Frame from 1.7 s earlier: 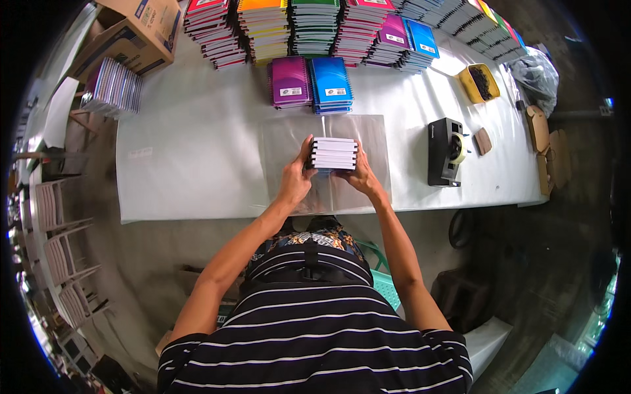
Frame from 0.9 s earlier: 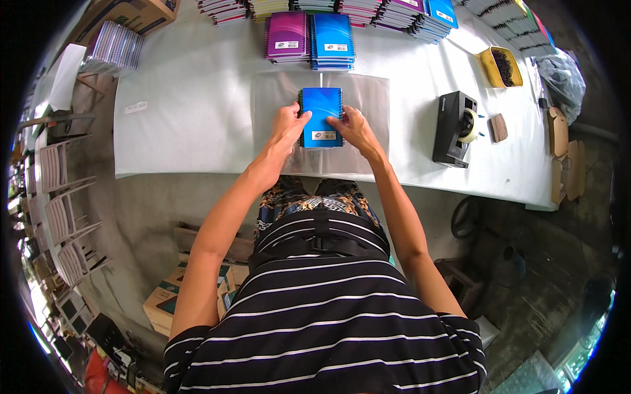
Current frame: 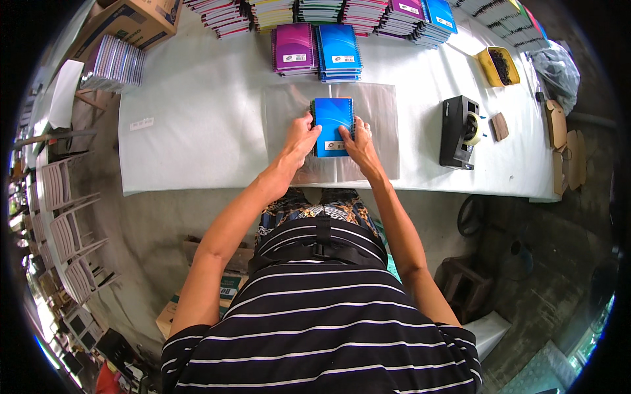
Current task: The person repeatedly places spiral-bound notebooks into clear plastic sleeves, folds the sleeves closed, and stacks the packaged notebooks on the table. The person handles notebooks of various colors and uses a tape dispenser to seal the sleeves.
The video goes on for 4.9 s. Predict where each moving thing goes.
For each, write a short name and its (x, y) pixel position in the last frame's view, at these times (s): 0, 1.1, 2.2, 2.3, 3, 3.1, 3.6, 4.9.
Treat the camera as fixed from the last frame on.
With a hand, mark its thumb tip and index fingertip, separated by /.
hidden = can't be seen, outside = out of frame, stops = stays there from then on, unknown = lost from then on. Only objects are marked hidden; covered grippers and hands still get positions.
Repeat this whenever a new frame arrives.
clear plastic wrapping sheet: (331, 133) (331, 133) (321, 127) (321, 128) (320, 130) (322, 134) (321, 132) (316, 131)
left hand: (320, 124)/(319, 119) (317, 122)/(298, 104) (332, 129)/(309, 106) (331, 130)/(309, 107) (327, 126)/(305, 107) (330, 127)/(306, 108) (325, 125)/(304, 105) (276, 159)/(267, 132)
right hand: (339, 126)/(351, 119) (397, 142)/(401, 143) (339, 82)/(322, 82) (340, 77)/(324, 75) (353, 147)/(332, 136) (353, 150)/(332, 138) (363, 154)/(340, 147) (353, 150)/(334, 146)

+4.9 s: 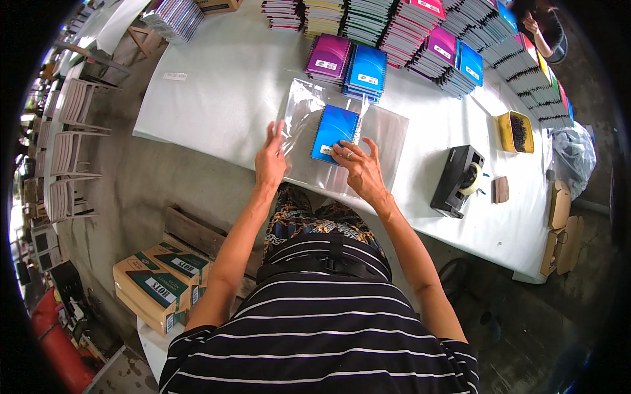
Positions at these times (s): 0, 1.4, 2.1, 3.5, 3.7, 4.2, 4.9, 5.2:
clear plastic wrapping sheet: (321, 136) (331, 140) (318, 137) (334, 141) (334, 143) (331, 141) stops
left hand: (277, 151)/(278, 123) (338, 105)/(354, 104) (292, 118)/(287, 100) (331, 135)/(348, 134) (331, 137)/(350, 133) (327, 133)/(371, 102) (325, 127)/(372, 99) (325, 130)/(370, 97)
right hand: (350, 164)/(333, 154) (318, 138)/(328, 146) (324, 135)/(330, 146) (351, 173)/(327, 149) (352, 175)/(327, 149) (407, 185)/(407, 174) (456, 223)/(452, 222) (444, 226)/(450, 230)

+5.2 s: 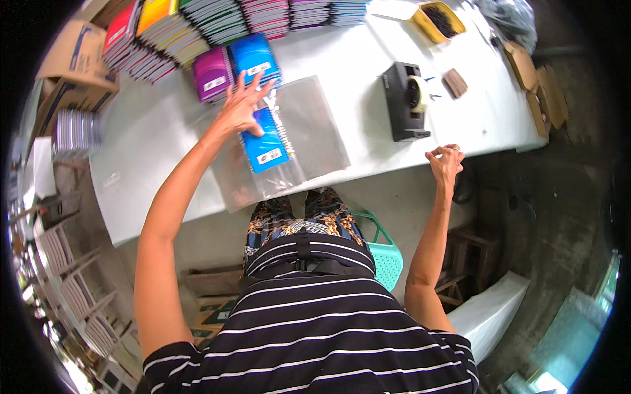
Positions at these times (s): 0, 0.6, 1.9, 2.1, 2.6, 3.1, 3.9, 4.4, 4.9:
bundle of spiral notebooks with blue and purple outer covers: (264, 140) (274, 142) (273, 139) (270, 138) (266, 133) (275, 137) (274, 123) stops
clear plastic wrapping sheet: (265, 143) (275, 145) (273, 140) (270, 139) (267, 135) (275, 138) (275, 125) (272, 124) (273, 120)
left hand: (259, 135)/(280, 80) (272, 131)/(284, 78) (260, 164)/(233, 119) (246, 168)/(257, 135) (249, 155)/(255, 142) (264, 168)/(253, 138) (262, 154)/(248, 128) (265, 155)/(250, 129) (264, 142)/(265, 124)
right hand: (425, 155)/(432, 155) (273, 139)/(280, 131) (284, 157)/(282, 111) (302, 147)/(285, 116) (300, 130)/(298, 130) (297, 163)/(292, 128) (295, 143)/(300, 109) (289, 154)/(284, 120) (283, 139)/(282, 121)

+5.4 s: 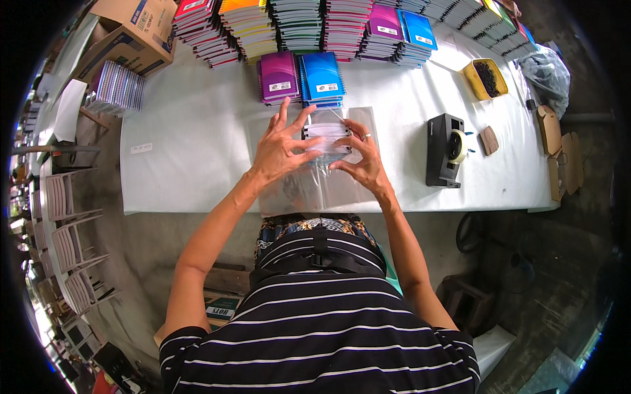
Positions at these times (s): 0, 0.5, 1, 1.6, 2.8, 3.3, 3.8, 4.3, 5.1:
bundle of spiral notebooks with blue and purple outer covers: (326, 140) (324, 140) (327, 141) (327, 143) (331, 142) (329, 142) (334, 139) (317, 149) (311, 150)
clear plastic wrapping sheet: (326, 140) (324, 139) (327, 139) (327, 143) (330, 143) (329, 142) (334, 137) (318, 149) (311, 150)
left hand: (320, 157)/(321, 144) (319, 147)/(326, 133) (317, 139)/(327, 129) (307, 160)/(330, 132) (312, 156)/(331, 135) (332, 147)/(343, 122) (320, 157)/(312, 104) (295, 129)/(288, 104) (295, 172)/(297, 154)
right hand: (330, 159)/(336, 148) (335, 144)/(340, 137) (337, 138)/(337, 131) (386, 153)/(374, 140) (331, 152)/(330, 162) (327, 157)/(331, 167) (328, 158)/(317, 144) (345, 164)/(341, 143) (308, 183)/(314, 154)

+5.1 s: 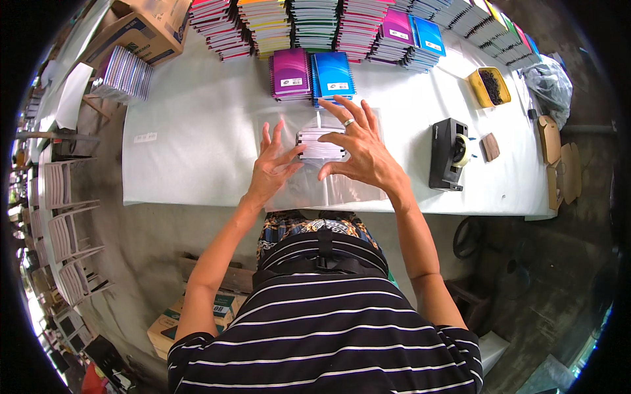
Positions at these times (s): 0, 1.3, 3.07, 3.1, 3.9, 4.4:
left hand: (302, 167)/(306, 149) (308, 166)/(313, 143) (306, 165)/(311, 141) (305, 166)/(311, 142) (312, 149)/(319, 127) (312, 140)/(316, 140)
right hand: (318, 176)/(324, 149) (329, 170)/(330, 146) (328, 163)/(327, 145) (329, 164)/(327, 145) (327, 150)/(333, 141) (329, 145)/(329, 137)

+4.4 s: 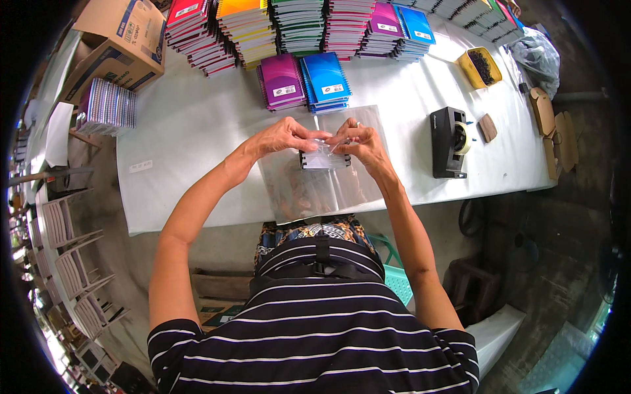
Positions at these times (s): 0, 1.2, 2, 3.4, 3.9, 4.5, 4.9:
bundle of spiral notebooks with blue and purple outer covers: (325, 155) (335, 158) (328, 159) (156, 110) (138, 104) stops
clear plastic wrapping sheet: (325, 152) (335, 158) (328, 160) (156, 110) (138, 104) stops
left hand: (315, 150)/(319, 148) (297, 169)/(323, 147) (310, 169)/(328, 148) (171, 243)/(154, 236) (189, 266)/(173, 258) (179, 171)/(164, 156) (325, 90)/(322, 79)
right hand: (333, 153)/(331, 144) (461, 166)/(457, 167) (333, 164)/(332, 173) (162, 107)/(181, 86) (145, 113)/(158, 87) (385, 48)/(382, 37) (403, 33)/(398, 22)

